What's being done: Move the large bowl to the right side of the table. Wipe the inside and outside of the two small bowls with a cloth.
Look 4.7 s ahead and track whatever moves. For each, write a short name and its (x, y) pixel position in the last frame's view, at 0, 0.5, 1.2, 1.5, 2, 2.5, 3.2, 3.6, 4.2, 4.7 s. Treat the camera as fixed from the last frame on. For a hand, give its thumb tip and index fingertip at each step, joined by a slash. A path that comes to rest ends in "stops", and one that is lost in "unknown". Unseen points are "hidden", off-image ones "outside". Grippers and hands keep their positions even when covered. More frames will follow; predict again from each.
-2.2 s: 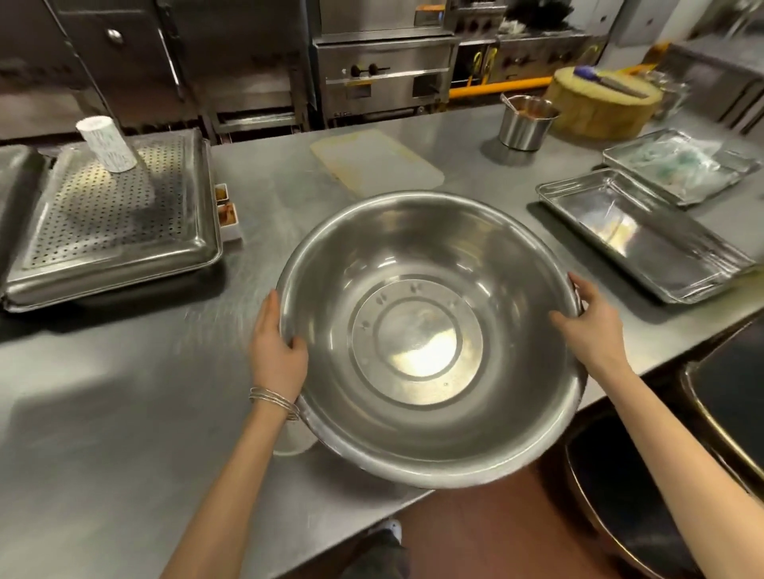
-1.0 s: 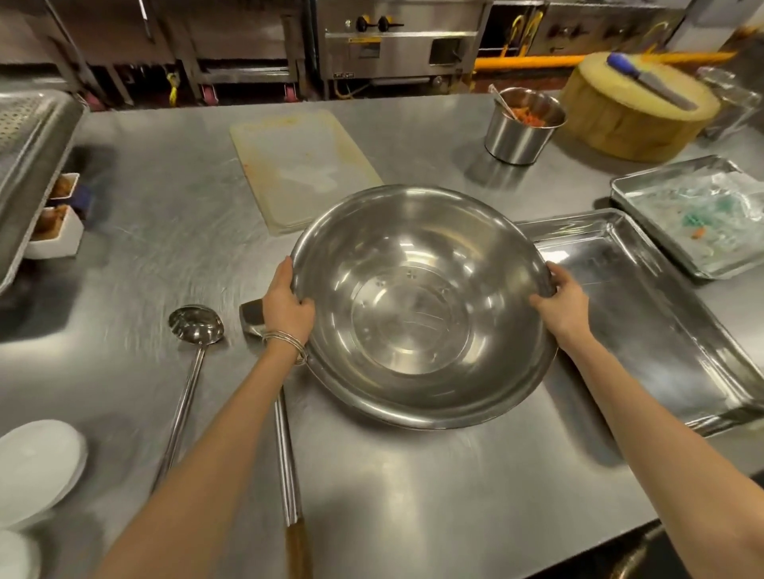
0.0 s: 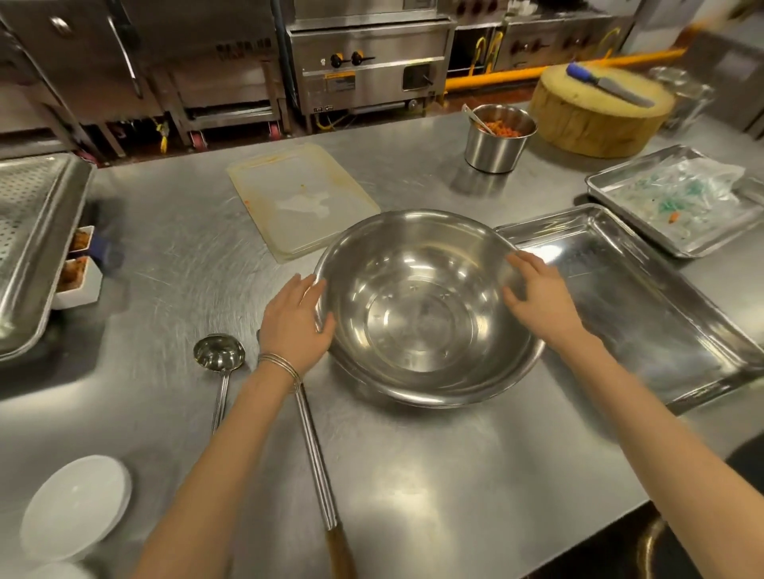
small white bowl: (57, 572) (57, 572) (57, 572) (57, 572) (57, 572) (57, 572) (57, 572) (57, 572) outside outside
left hand: (334, 311)/(321, 282) (206, 552)/(221, 481) outside outside outside outside outside outside outside outside
right hand: (502, 288)/(511, 256) (354, 537)/(376, 469) outside outside outside outside outside outside outside outside

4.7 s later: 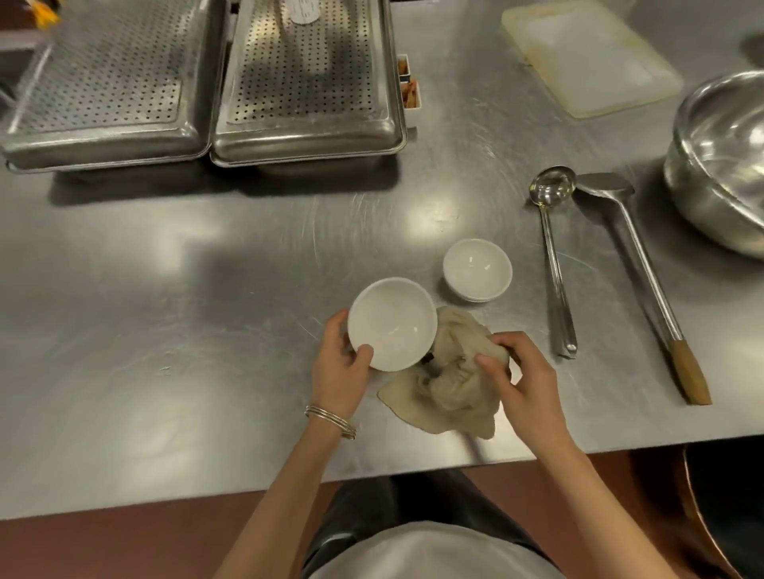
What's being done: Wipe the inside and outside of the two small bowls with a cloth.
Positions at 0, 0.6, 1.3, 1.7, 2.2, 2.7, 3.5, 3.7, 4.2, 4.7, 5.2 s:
small white bowl: (393, 324) (392, 338) (411, 342) (409, 339) (409, 339) (411, 333) (411, 327) (401, 333) (407, 356) stops
beige cloth: (450, 376) (418, 368) (425, 369) (431, 380) (440, 383) (433, 384) (441, 383) (442, 390) (424, 365) (442, 399) (446, 392)
left hand: (370, 347)/(358, 313) (386, 366)/(371, 313) (394, 363)/(391, 312) (389, 356)/(383, 312) (384, 342)/(382, 313) (392, 363)/(390, 302) (402, 351)/(385, 293) (398, 362)/(379, 303) (396, 341)/(399, 319) (392, 328)/(404, 315) (396, 331)/(396, 313)
right hand: (477, 353)/(482, 345) (406, 367)/(403, 345) (412, 364)/(410, 343) (432, 378)/(423, 360) (426, 355)/(420, 338) (418, 357)/(417, 339) (429, 348)/(427, 333) (430, 349)/(440, 329) (413, 363)/(411, 337) (409, 375)/(398, 357) (439, 354)/(429, 335)

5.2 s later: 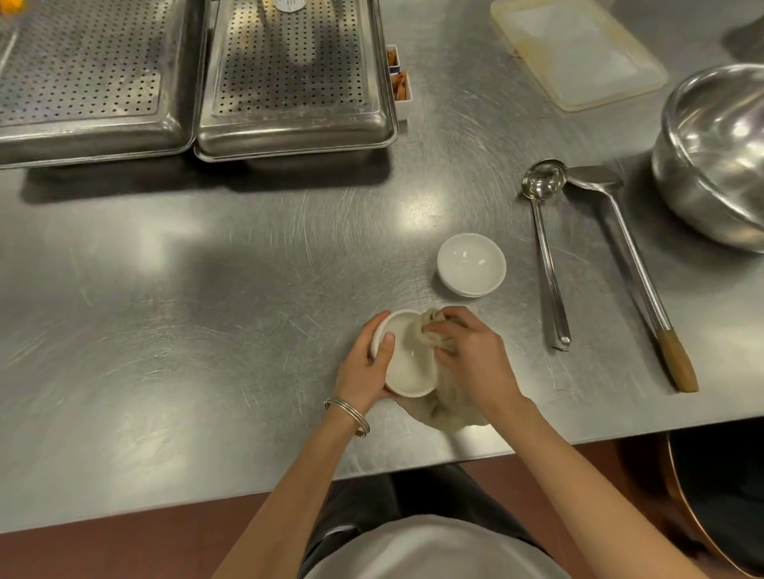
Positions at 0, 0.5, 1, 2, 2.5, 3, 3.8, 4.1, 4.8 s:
small white bowl: (406, 353) (394, 343) (418, 354) (407, 341) (407, 350) (414, 342) (430, 361) (425, 363) (395, 348)
beige cloth: (444, 388) (459, 389) (464, 408) (449, 368) (448, 358) (452, 358) (471, 392) (464, 393) (446, 352)
left hand: (392, 329)/(392, 310) (366, 324)/(371, 307) (399, 321)/(410, 307) (416, 353)/(416, 335) (429, 367)/(427, 355) (425, 364)/(425, 351) (418, 379)/(416, 357) (432, 382)/(427, 368) (395, 373)/(396, 351)
right hand: (435, 350)/(425, 332) (468, 355)/(462, 327) (454, 377)/(432, 353) (461, 342)/(464, 317) (443, 327)/(436, 313) (445, 322)/(444, 306) (447, 348)/(448, 342) (432, 349)/(427, 333) (449, 334)/(440, 306)

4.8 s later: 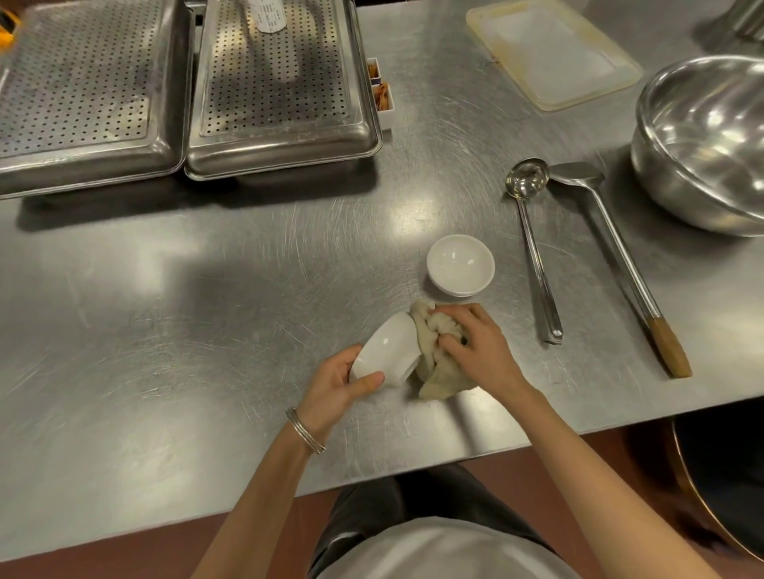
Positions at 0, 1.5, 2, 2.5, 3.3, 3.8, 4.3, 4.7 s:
small white bowl: (387, 351) (391, 347) (395, 345) (415, 341) (763, 325) outside outside (740, 168)
beige cloth: (439, 352) (450, 336) (443, 363) (442, 355) stops
left hand: (389, 375)/(388, 354) (396, 357)/(392, 338) (398, 369)/(397, 355) (392, 371)/(400, 348) (628, 340)/(603, 296) outside/(728, 226) (763, 190)/(719, 181) (736, 199)/(715, 201)
right hand: (440, 334)/(429, 307) (448, 334)/(437, 303) (446, 357)/(429, 330) (445, 344)/(436, 314) outside outside outside outside

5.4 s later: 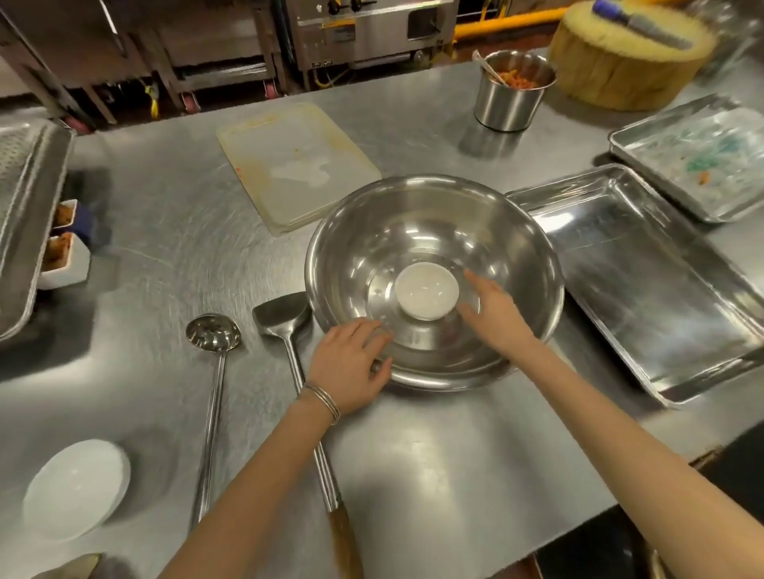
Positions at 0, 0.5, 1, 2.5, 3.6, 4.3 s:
small white bowl: (76, 488) (76, 488) (76, 488) (78, 488) outside outside
beige cloth: (66, 568) (66, 568) (66, 568) (169, 554) outside outside
left hand: (387, 360)/(385, 342) (359, 518)/(364, 454) outside (33, 515)/(33, 467) outside outside
right hand: (458, 302)/(465, 269) (452, 503)/(464, 437) outside outside/(92, 559) outside outside

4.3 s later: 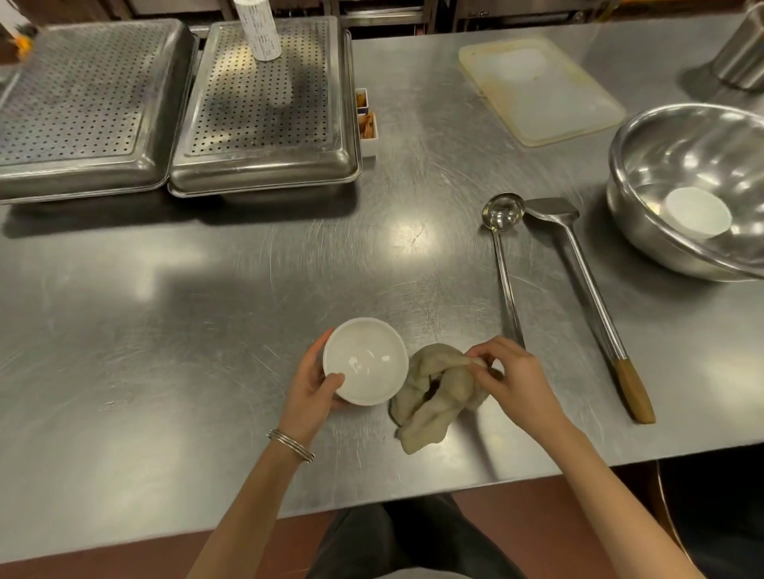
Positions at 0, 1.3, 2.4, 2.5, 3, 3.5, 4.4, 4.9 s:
small white bowl: (365, 361) (390, 374) (392, 367) (389, 370) (395, 355) (401, 353) (394, 366) (400, 360)
beige cloth: (437, 392) (408, 378) (423, 409) (425, 416) (419, 420) (418, 416) (419, 422) (415, 423)
left hand: (344, 379)/(337, 332) (371, 387)/(369, 339) (375, 392)/(374, 328) (368, 385)/(380, 320) (376, 381)/(370, 323) (407, 372)/(373, 325) (388, 392)/(376, 332) (389, 390)/(374, 335)
right hand: (472, 367)/(465, 360) (395, 389)/(392, 361) (399, 381)/(396, 363) (396, 378)/(394, 363) (395, 377)/(398, 359) (392, 379)/(400, 357) (395, 378)/(417, 331) (396, 374)/(425, 331)

